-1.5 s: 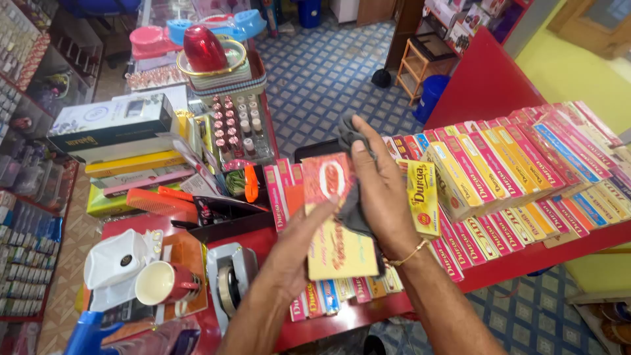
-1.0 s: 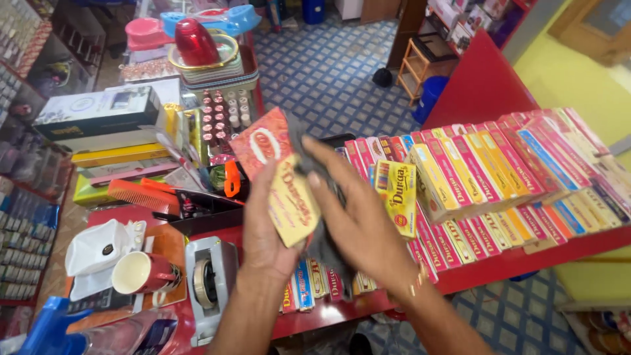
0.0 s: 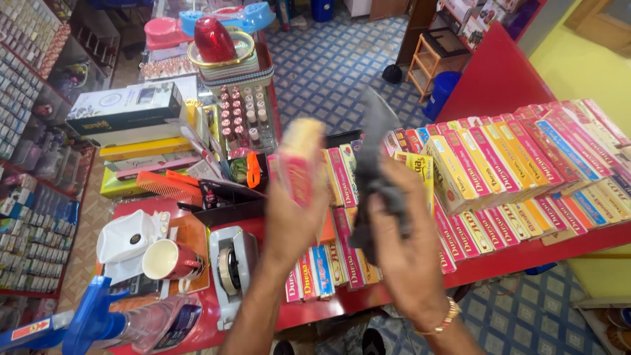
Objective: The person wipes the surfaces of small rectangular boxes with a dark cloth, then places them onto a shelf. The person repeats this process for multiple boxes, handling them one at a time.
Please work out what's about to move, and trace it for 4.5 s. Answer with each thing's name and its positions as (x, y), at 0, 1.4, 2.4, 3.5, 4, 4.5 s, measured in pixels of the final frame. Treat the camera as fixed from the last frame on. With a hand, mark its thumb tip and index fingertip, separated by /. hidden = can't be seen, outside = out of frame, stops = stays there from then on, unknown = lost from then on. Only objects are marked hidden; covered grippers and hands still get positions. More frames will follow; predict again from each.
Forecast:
dark grey cloth: (375, 182) (340, 261) (333, 222) (272, 224) (300, 195) (270, 204)
red and cream Durga box: (301, 163) (337, 297) (313, 203) (329, 171) (312, 166) (312, 170)
left hand: (323, 170)/(312, 146) (315, 257)/(344, 243) (314, 191)/(326, 171) (306, 188)/(336, 175) (283, 170)/(318, 155) (269, 152)/(295, 157)
right hand: (376, 203)/(382, 168) (338, 262)/(346, 220) (344, 223)/(345, 175) (302, 222)/(272, 184) (324, 188)/(305, 147) (292, 231)/(264, 200)

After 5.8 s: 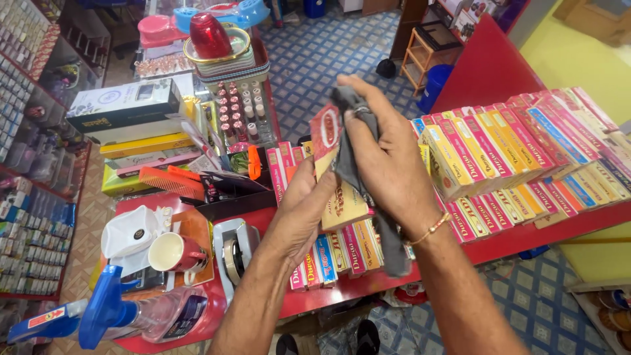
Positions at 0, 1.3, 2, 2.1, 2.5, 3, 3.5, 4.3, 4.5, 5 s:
dark grey cloth: (363, 163) (438, 275) (399, 234) (377, 225) (320, 197) (328, 192) (328, 192) hidden hidden hidden
red and cream Durga box: (335, 166) (364, 188) (395, 164) (395, 164) (378, 181) (369, 185) (381, 194) outside outside outside
left hand: (334, 163)/(342, 141) (361, 198)/(351, 171) (384, 221)/(368, 187) (381, 220)/(366, 182) (315, 202)/(299, 173) (355, 189)/(355, 188) (367, 201)/(372, 205) outside outside outside
right hand: (352, 118)/(342, 79) (390, 218)/(388, 197) (409, 186)/(380, 181) (380, 185)/(357, 172) (394, 190)/(395, 173) (369, 209)/(366, 192) (394, 218)/(400, 197) outside outside outside

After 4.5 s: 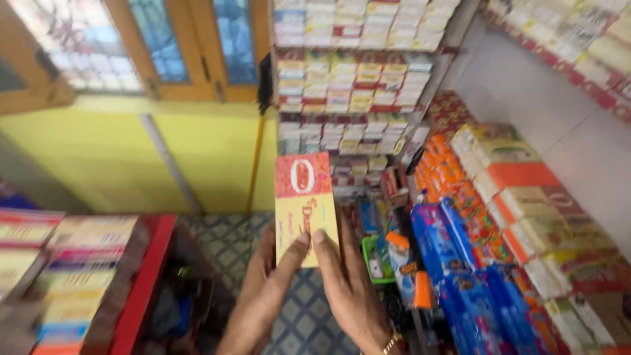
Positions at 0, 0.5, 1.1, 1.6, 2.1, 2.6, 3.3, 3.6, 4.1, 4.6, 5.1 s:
red and cream Durga box: (306, 209) (393, 130) (425, 98) (453, 124) (456, 111) (458, 111) (466, 119) (466, 119) hidden hidden hidden
left hand: (301, 233)/(290, 215) (382, 143)/(383, 138) (412, 100)/(417, 106) (445, 113)/(440, 123) (427, 135)/(444, 126) (434, 135)/(446, 123) (481, 121)/(500, 156) (527, 230)/(516, 258) outside outside outside
right hand: (319, 237)/(328, 200) (395, 142)/(413, 131) (418, 120)/(425, 123) (430, 126)/(463, 106) (431, 126)/(466, 111) (441, 118)/(467, 110) (456, 127)/(471, 123) (464, 234)/(474, 236) outside outside unknown

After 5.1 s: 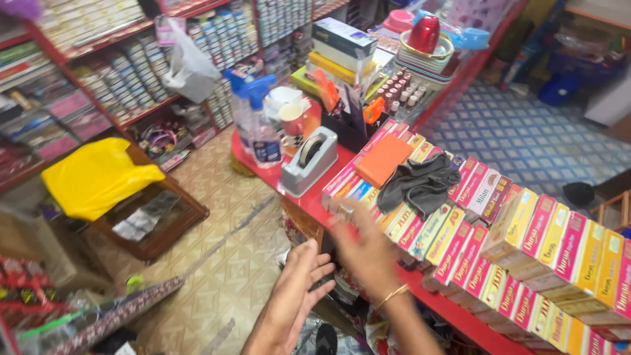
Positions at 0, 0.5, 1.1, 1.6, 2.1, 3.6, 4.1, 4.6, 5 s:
dark grey cloth: (420, 183) (425, 182) (463, 216) (442, 199) (423, 196) (458, 170) (444, 207) (447, 197) (473, 147)
plain orange box: (383, 159) (383, 159) (444, 166) (440, 194) (462, 209) (432, 174) (458, 146) (439, 147) (440, 172)
left hand: (308, 247)/(324, 247) (380, 180)/(380, 173) (447, 201)/(433, 157) (440, 189)/(441, 182) (422, 211)/(436, 208) (447, 165)/(449, 159) (464, 161)/(466, 146) (446, 126)/(456, 121) (449, 153)/(486, 176)
right hand: (336, 226)/(337, 207) (430, 188)/(440, 175) (467, 225)/(483, 215) (450, 214)/(464, 195) (434, 215)/(446, 187) (463, 195)/(482, 162) (461, 209)/(470, 201) (444, 214)/(466, 193) (469, 172)/(490, 144)

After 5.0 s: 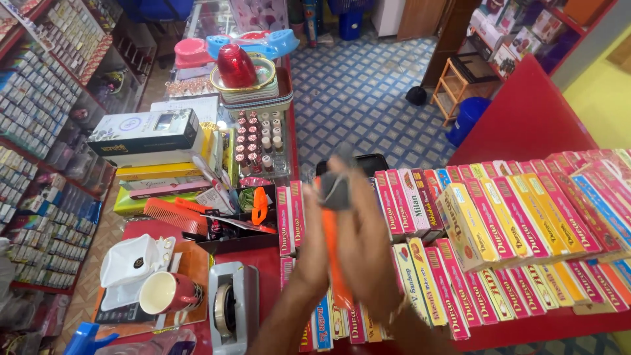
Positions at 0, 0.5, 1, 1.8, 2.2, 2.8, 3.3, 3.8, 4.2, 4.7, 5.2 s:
dark grey cloth: (335, 189) (318, 253) (310, 239) (289, 266) (359, 259) (423, 245) (413, 267) (387, 247) (360, 239) (328, 264) (391, 254)
plain orange box: (332, 242) (314, 195) (297, 211) (311, 212) (307, 210) (285, 216) stops
pale yellow Durga box: (467, 225) (467, 225) (467, 225) (467, 225) (467, 225) (467, 225) (462, 183) (392, 267) (370, 304) (356, 309) (358, 289)
left hand: (308, 195)/(349, 181) (294, 190)/(322, 190) (303, 201)/(326, 190) (271, 187)/(312, 190) (316, 180)/(281, 174) (395, 203)/(373, 180) (403, 211)/(390, 196) (354, 294)/(325, 245) (355, 313)/(303, 259) (360, 304)/(308, 253) (357, 283)/(331, 240)
right hand: (347, 206)/(338, 165) (336, 260)/(312, 224) (336, 232)/(317, 193) (313, 259)/(282, 235) (378, 244)/(356, 224) (443, 243)/(443, 211) (424, 264)/(427, 237) (403, 255)/(394, 219) (367, 253)/(361, 223) (343, 281)/(332, 251) (391, 232)/(389, 213)

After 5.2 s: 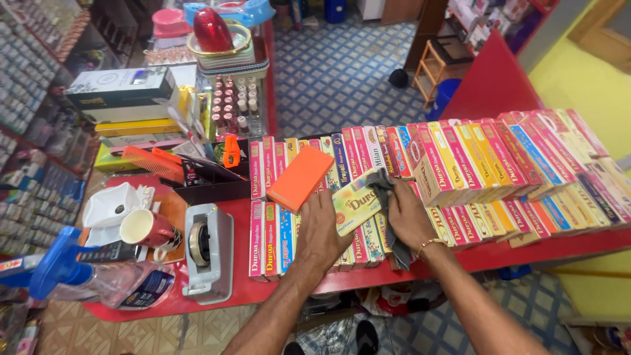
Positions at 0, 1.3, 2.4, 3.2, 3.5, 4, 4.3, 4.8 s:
dark grey cloth: (388, 212) (366, 181) (360, 191) (343, 188) (360, 168) (351, 188) (327, 185) (356, 168)
pale yellow Durga box: (357, 202) (348, 186) (355, 171) (371, 148) (364, 149) (351, 152) (370, 153) (335, 177)
left hand: (353, 234)/(332, 192) (344, 220)/(346, 182) (356, 214)/(328, 150) (365, 198)/(368, 160) (364, 208)/(366, 161) (349, 211)/(345, 154) (343, 204)/(343, 185) (338, 201)/(333, 183)
right hand: (390, 191)/(390, 173) (382, 192)/(374, 159) (367, 189)/(371, 171) (363, 193)/(356, 151) (378, 147)/(374, 118) (367, 188)/(366, 159) (351, 185)/(339, 165) (365, 166)/(357, 153)

